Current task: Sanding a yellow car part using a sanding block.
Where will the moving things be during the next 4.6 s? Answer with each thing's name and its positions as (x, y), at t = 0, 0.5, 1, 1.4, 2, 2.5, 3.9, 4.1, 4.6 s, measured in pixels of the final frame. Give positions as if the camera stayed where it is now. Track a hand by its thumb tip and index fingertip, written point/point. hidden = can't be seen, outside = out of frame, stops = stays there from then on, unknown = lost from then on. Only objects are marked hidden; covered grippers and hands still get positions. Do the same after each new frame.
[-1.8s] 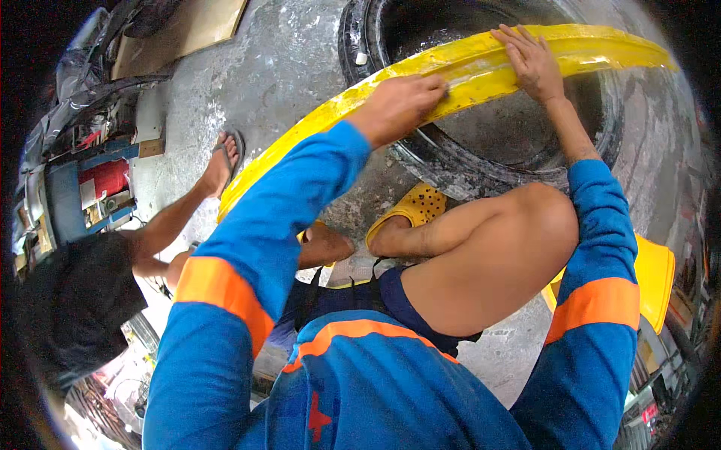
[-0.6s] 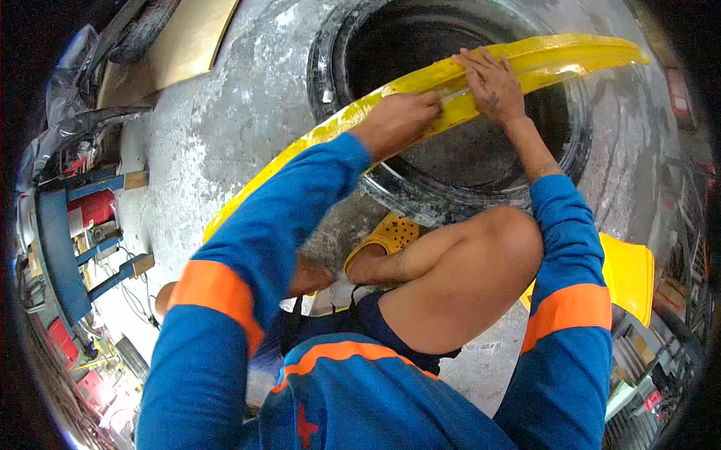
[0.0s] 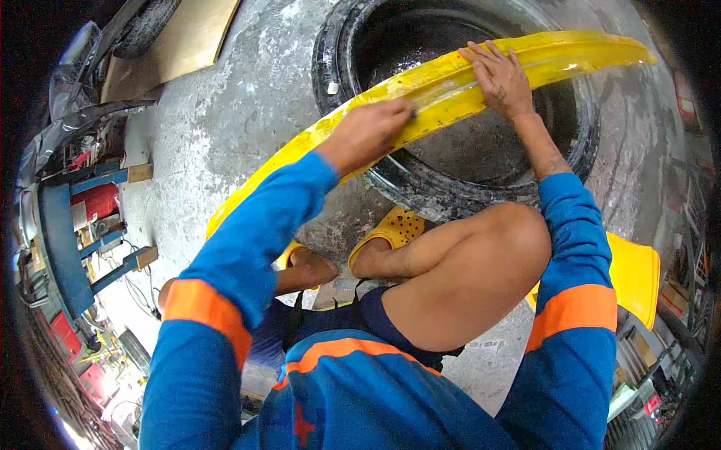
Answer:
long yellow car part: (442, 92) (437, 92) (439, 92) (438, 94) (434, 95) (431, 96) (387, 109) stops
black sanding block: (410, 109) (382, 123) (421, 107) (384, 130) (419, 108) (370, 139) (294, 184) (272, 196) (263, 203)
left hand: (403, 126)/(410, 114) (384, 133)/(400, 112) (403, 125)/(421, 110) (385, 137)/(407, 119) (402, 129)/(413, 115) (370, 144)/(391, 123) (285, 198)/(284, 186) (265, 209)/(264, 199) (257, 215)/(256, 208)

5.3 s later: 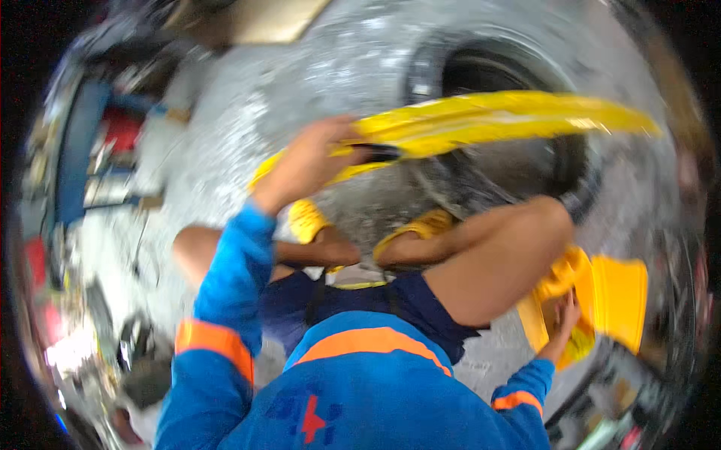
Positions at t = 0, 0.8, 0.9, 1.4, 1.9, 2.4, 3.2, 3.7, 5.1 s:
black sanding block: (375, 153) (601, 296) (592, 287) (555, 213) (319, 208) (296, 208) (241, 189) (225, 180) (339, 188)
left hand: (364, 150)/(361, 139) (530, 272)/(540, 257) (529, 271)/(540, 257) (522, 238)/(536, 222) (307, 212)/(310, 205) (284, 212)/(284, 202) (234, 199)/(233, 193) (219, 190)/(220, 186) (343, 200)/(346, 191)
right hand: (569, 289)/(565, 293) (623, 315)/(636, 304) (620, 295)/(634, 280) (572, 261)/(578, 245) (619, 258)/(615, 253) (410, 149)/(439, 128) (319, 191)/(333, 156) (295, 208)/(299, 171) (358, 188)/(356, 188)

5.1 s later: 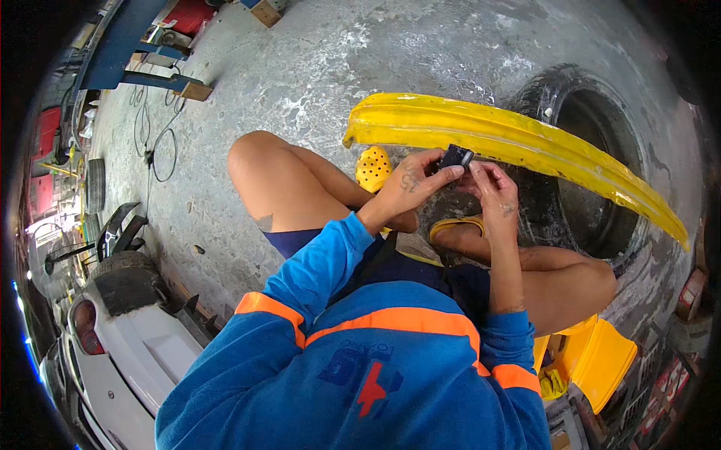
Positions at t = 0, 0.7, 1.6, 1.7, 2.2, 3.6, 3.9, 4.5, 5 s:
black sanding block: (455, 160) (432, 166) (335, 121) (337, 119) (343, 117) (345, 113) (343, 114) (362, 105) (368, 105)
left hand: (460, 174)/(459, 166) (434, 167)/(428, 157) (348, 117)/(340, 117) (350, 117)/(341, 116) (352, 119)/(345, 116) (357, 113)/(355, 109) (355, 111)/(354, 106) (370, 110)/(372, 106) (372, 110)/(371, 105)
right hand: (474, 168)/(468, 167) (456, 161)/(459, 155) (432, 117)/(450, 105) (432, 117)/(449, 105) stops

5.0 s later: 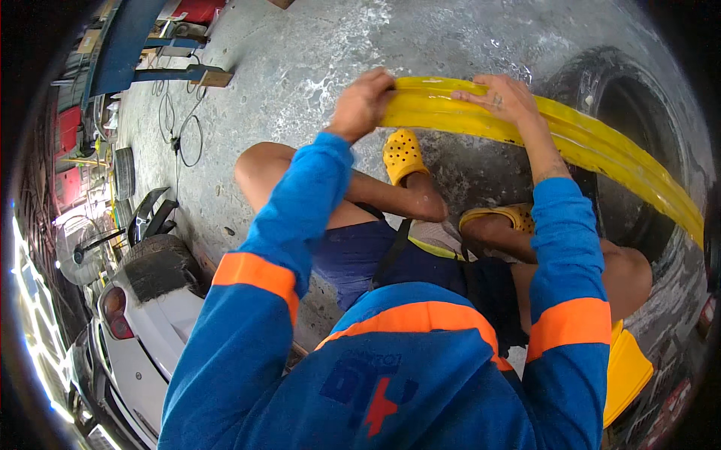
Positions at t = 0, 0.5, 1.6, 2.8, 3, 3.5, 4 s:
long yellow car part: (558, 130) (567, 132) (581, 131) (581, 131) (581, 131) (569, 134) (557, 129)
black sanding block: (389, 88) (345, 116) (345, 95) (637, 179) (602, 108) (507, 113) (436, 100)
left hand: (393, 93)/(392, 88) (343, 99)/(344, 99) (353, 85)/(356, 71) (636, 172)/(637, 169) (595, 100)/(595, 97) (478, 128)/(505, 120) (430, 116)/(459, 100)
right hand: (458, 98)/(479, 80) (455, 95)/(471, 67) (614, 365)/(605, 365) (674, 289)/(666, 271) (638, 122)/(620, 125) (526, 83)/(534, 95) (526, 84)/(535, 97)

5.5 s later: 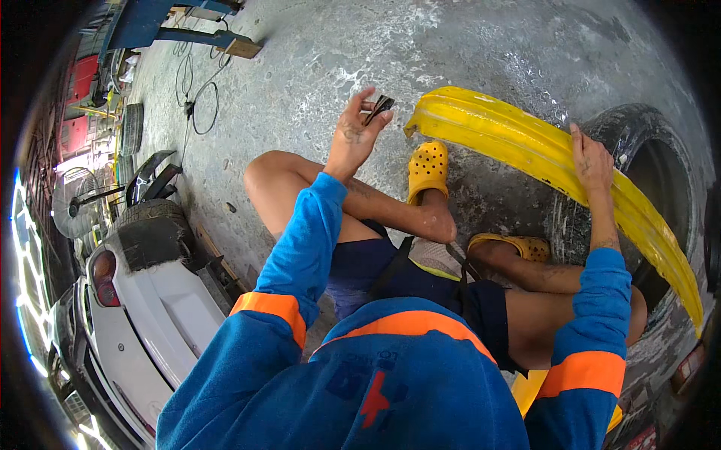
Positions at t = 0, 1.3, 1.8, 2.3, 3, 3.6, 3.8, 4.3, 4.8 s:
black sanding block: (379, 109) (407, 115) (411, 105) (425, 95) (440, 95) (435, 94) (467, 100) (422, 92) (404, 93)
left hand: (388, 111)/(383, 104) (410, 114)/(402, 114) (415, 106)/(410, 99) (425, 102)/(427, 97) (445, 102)/(449, 98) (452, 102)/(456, 96) (454, 106)/(459, 100) (445, 97)/(446, 93) (401, 105)/(401, 99)

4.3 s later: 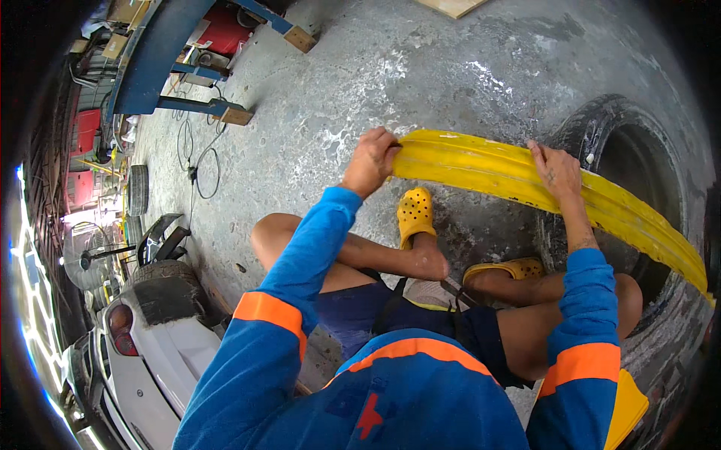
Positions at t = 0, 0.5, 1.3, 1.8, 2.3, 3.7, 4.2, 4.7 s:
black sanding block: (393, 146) (379, 150) (403, 155) (452, 162) (413, 158) (476, 166) (411, 160) (433, 160)
left hand: (414, 147)/(414, 143) (378, 161)/(377, 156) (414, 160)/(416, 155) (440, 164)/(444, 158) (431, 163)/(434, 157) (460, 173)/(463, 166) (431, 167)/(435, 159) (419, 166)/(423, 157)

